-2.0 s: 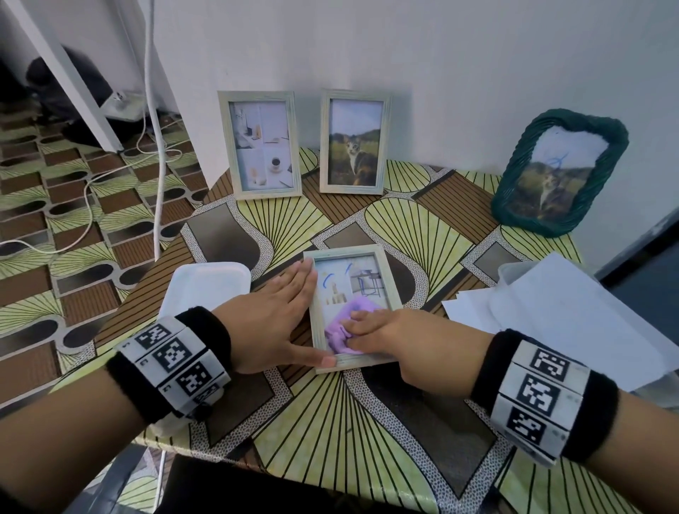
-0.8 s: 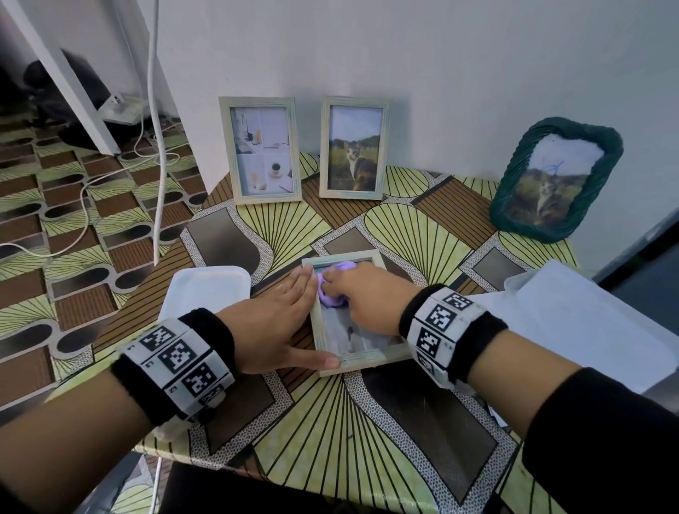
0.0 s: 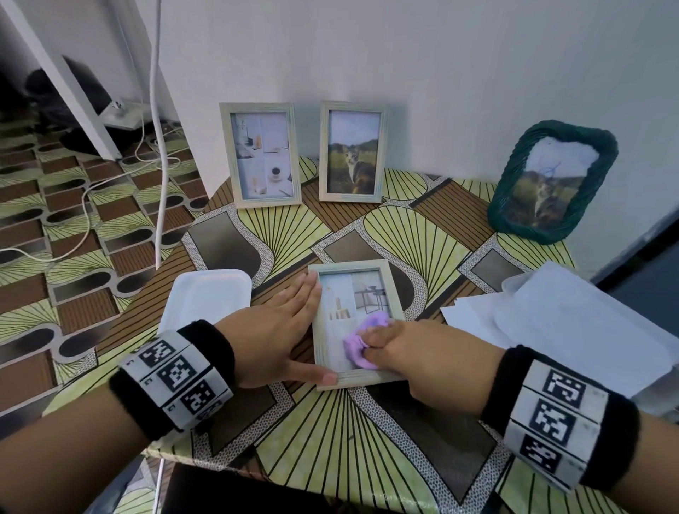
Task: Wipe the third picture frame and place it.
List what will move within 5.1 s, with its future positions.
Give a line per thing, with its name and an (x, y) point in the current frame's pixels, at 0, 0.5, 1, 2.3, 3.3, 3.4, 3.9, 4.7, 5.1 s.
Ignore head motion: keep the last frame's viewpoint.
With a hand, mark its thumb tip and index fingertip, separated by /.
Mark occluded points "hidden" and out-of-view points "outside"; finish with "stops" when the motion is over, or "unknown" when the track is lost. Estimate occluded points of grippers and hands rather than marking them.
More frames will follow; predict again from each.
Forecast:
light wooden frame with furniture collage: (358, 322) (360, 321) (359, 322) (362, 325) (360, 333) (359, 330) (355, 330) (354, 329) (388, 288)
purple cloth: (365, 338) (353, 288) (339, 307) (365, 308) (388, 320) (365, 295) (184, 332) (166, 319) (166, 319)
left hand: (333, 380)/(320, 281) (336, 377)/(320, 282) (336, 378)/(318, 284) (332, 378)/(326, 276) (363, 293)/(372, 293) (346, 272)/(358, 272) (189, 331)/(217, 286) (319, 338)/(306, 325) (337, 296)/(356, 261)
right hand: (403, 363)/(359, 357) (373, 312)/(351, 290) (349, 338)/(318, 309) (361, 309)/(344, 279) (424, 299)/(401, 302) (410, 311)/(396, 304) (368, 327)/(376, 291) (386, 323)/(391, 303) (426, 289)/(447, 243)

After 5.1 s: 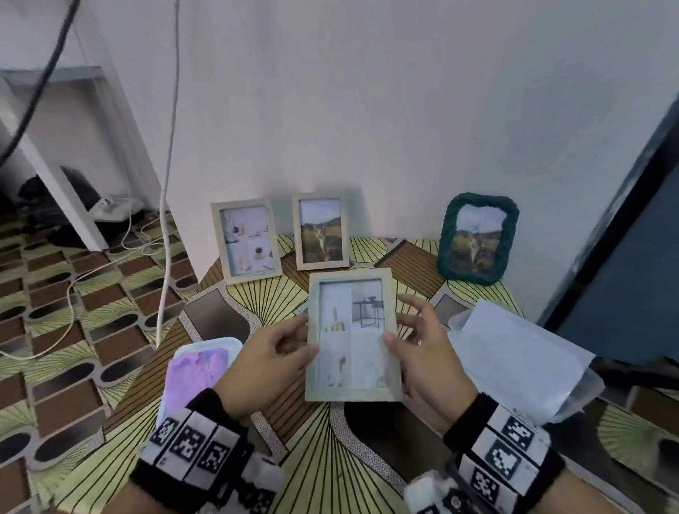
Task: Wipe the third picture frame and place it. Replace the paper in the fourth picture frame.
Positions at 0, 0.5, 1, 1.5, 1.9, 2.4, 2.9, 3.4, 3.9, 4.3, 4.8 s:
light wooden frame with furniture collage: (353, 335) (388, 282) (398, 281) (408, 222) (399, 216) (394, 226) (397, 232) stops
green braided picture frame: (477, 240) (477, 240) (477, 240) (477, 240) (477, 240) (477, 240) (477, 240) (477, 240) (477, 240) (474, 241) (478, 186)
rounded cat photo with white back: (476, 241) (476, 241) (476, 241) (476, 241) (476, 241) (476, 241) (476, 241) (476, 241) (476, 241) (473, 242) (478, 187)
left hand: (315, 347)/(327, 317) (348, 306)/(343, 251) (360, 304)/(355, 245) (367, 229)/(369, 195) (370, 212)/(363, 191) (374, 228)/(362, 205) (374, 239)/(367, 210) (375, 211)/(371, 195) (447, 211)/(443, 199) (459, 234)/(456, 223) (444, 181)/(442, 157)
right hand: (384, 333)/(394, 294) (429, 273)/(417, 247) (434, 273)/(435, 239) (438, 211)/(436, 189) (420, 194)/(422, 178) (413, 205)/(421, 189) (418, 218)/(421, 203) (429, 198)/(444, 203) (532, 199)/(527, 198) (514, 226)/(510, 232) (532, 168)/(523, 155)

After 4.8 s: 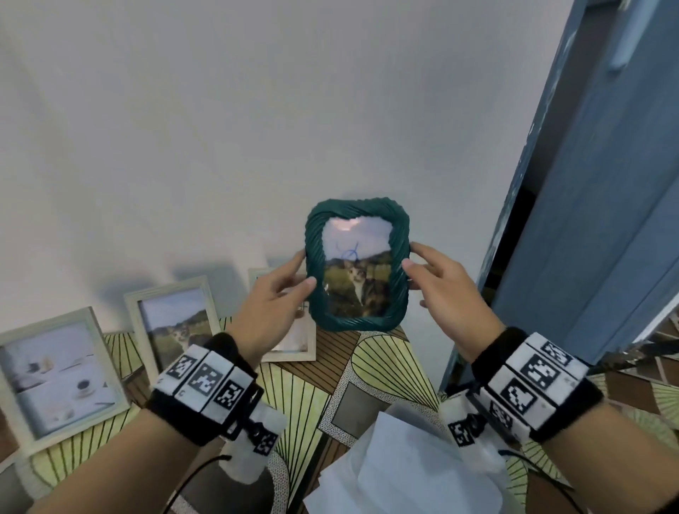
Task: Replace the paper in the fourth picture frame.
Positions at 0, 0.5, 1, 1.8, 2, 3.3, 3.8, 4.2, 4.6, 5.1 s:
green braided picture frame: (358, 265) (234, 402) outside outside outside outside outside outside outside outside
rounded cat photo with white back: (358, 266) (227, 408) outside outside outside hidden hidden hidden hidden hidden
left hand: (311, 274)/(306, 240) (155, 436)/(160, 377) outside outside outside outside outside outside outside (167, 499)/(160, 473)
right hand: (407, 253)/(396, 235) (307, 362)/(294, 324) (266, 499)/(249, 469) (279, 485)/(265, 497) (269, 467)/(246, 480) outside outside outside outside (234, 472)/(235, 448)

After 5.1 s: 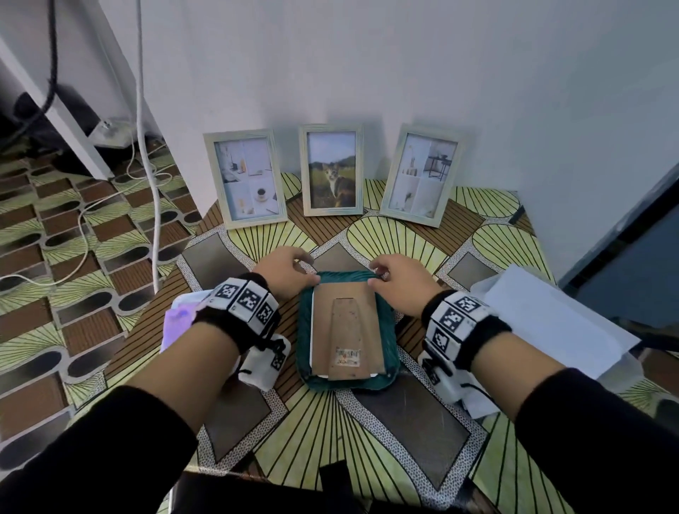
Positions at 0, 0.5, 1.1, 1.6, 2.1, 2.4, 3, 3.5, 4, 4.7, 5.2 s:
green braided picture frame: (347, 330) (347, 329) (348, 329) (354, 328) (364, 330) (364, 332) (348, 334) (365, 337) (368, 337) (373, 336) (383, 339)
brown cardboard frame backing: (346, 330) (346, 330) (346, 330) (348, 331) (347, 321) (345, 321) (312, 277) (275, 330) (288, 330) (311, 331) (311, 331)
left hand: (322, 277)/(314, 263) (323, 280)/(318, 276) (324, 273)/(320, 274) (377, 338)/(370, 301) (358, 303)/(367, 289) (352, 302)/(373, 285) (300, 262)/(322, 239) (285, 319)/(292, 310) (320, 322)/(302, 326) (358, 319)/(350, 284) (352, 316)/(347, 279)
right hand: (370, 277)/(369, 265) (366, 279)/(370, 277) (370, 272)/(371, 275) (392, 346)/(374, 301) (395, 352)/(381, 301) (387, 324)/(382, 317) (377, 347)/(371, 314) (395, 348)/(385, 312) (398, 347)/(388, 314) (386, 334)/(397, 317) (388, 323)/(391, 308)

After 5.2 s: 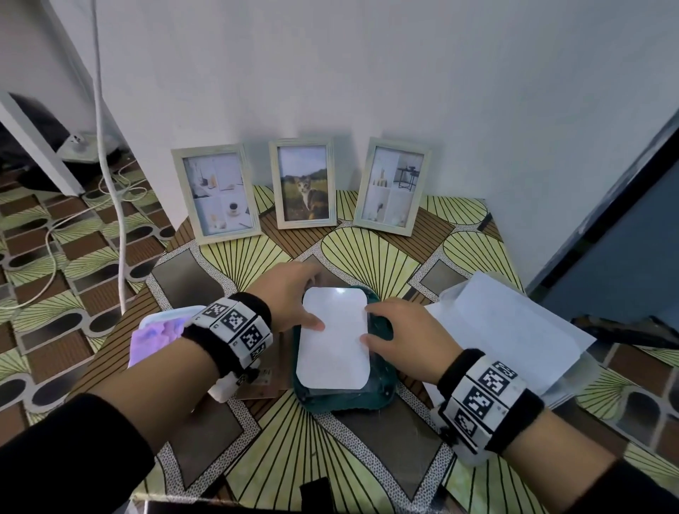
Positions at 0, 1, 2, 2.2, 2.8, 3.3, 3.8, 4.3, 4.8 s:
brown cardboard frame backing: (265, 373) (265, 373) (265, 373) (265, 373) (265, 373) (265, 373) (265, 373) (265, 373) (255, 324)
rounded cat photo with white back: (334, 338) (384, 315) (459, 338) (459, 351) hidden hidden hidden hidden hidden
white rounded paper insert: hidden hidden (492, 344) (497, 339) (492, 332) (503, 316) (449, 261) (356, 327) (342, 343)
left hand: (326, 328)/(319, 291) (358, 281)/(357, 254) (428, 299)/(428, 303) (433, 288)/(429, 269) (435, 320)/(433, 288) (435, 318)/(434, 285) (347, 285)/(350, 256) (307, 364)/(301, 310) (303, 368)/(300, 312)
right hand: (360, 334)/(364, 318) (475, 341)/(458, 319) (458, 353)/(457, 345) (504, 322)/(502, 313) (510, 326)/(516, 313) (537, 293)/(540, 297) (478, 266)/(488, 243) (371, 332)/(370, 275) (345, 344)/(358, 317)

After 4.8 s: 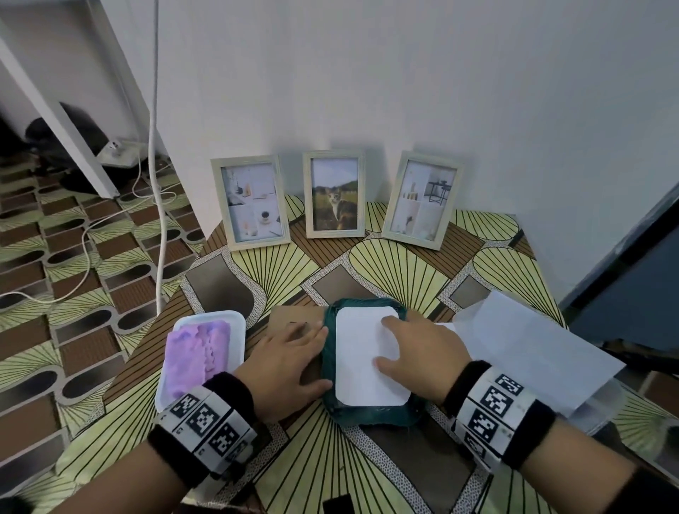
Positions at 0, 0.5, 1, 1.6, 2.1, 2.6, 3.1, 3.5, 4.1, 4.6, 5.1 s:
brown cardboard frame backing: (294, 334) (287, 344) (281, 332) (331, 361) (335, 364) (360, 360) (373, 359) (375, 360) (376, 360) stops
white rounded paper insert: (370, 356) (367, 356) (367, 357) (378, 357) (381, 358) (394, 359) hidden hidden hidden hidden hidden
left hand: (332, 379)/(328, 322) (316, 367)/(303, 316) (284, 329)/(280, 333) (348, 371)/(346, 328) (307, 421)/(334, 331) (354, 409)/(350, 331) (374, 415)/(365, 332) (377, 410)/(368, 331) (367, 406)/(373, 337) (357, 357)/(378, 327) (368, 370)/(386, 335)
right hand: (374, 357)/(387, 330) (362, 365)/(361, 321) (357, 367)/(360, 321) (374, 353)/(378, 332) (388, 362)/(380, 331) (388, 365)/(386, 334) (403, 351)/(389, 332) (398, 350)/(390, 327) (397, 351)/(390, 327) (406, 383)/(391, 339) (407, 375)/(395, 337)

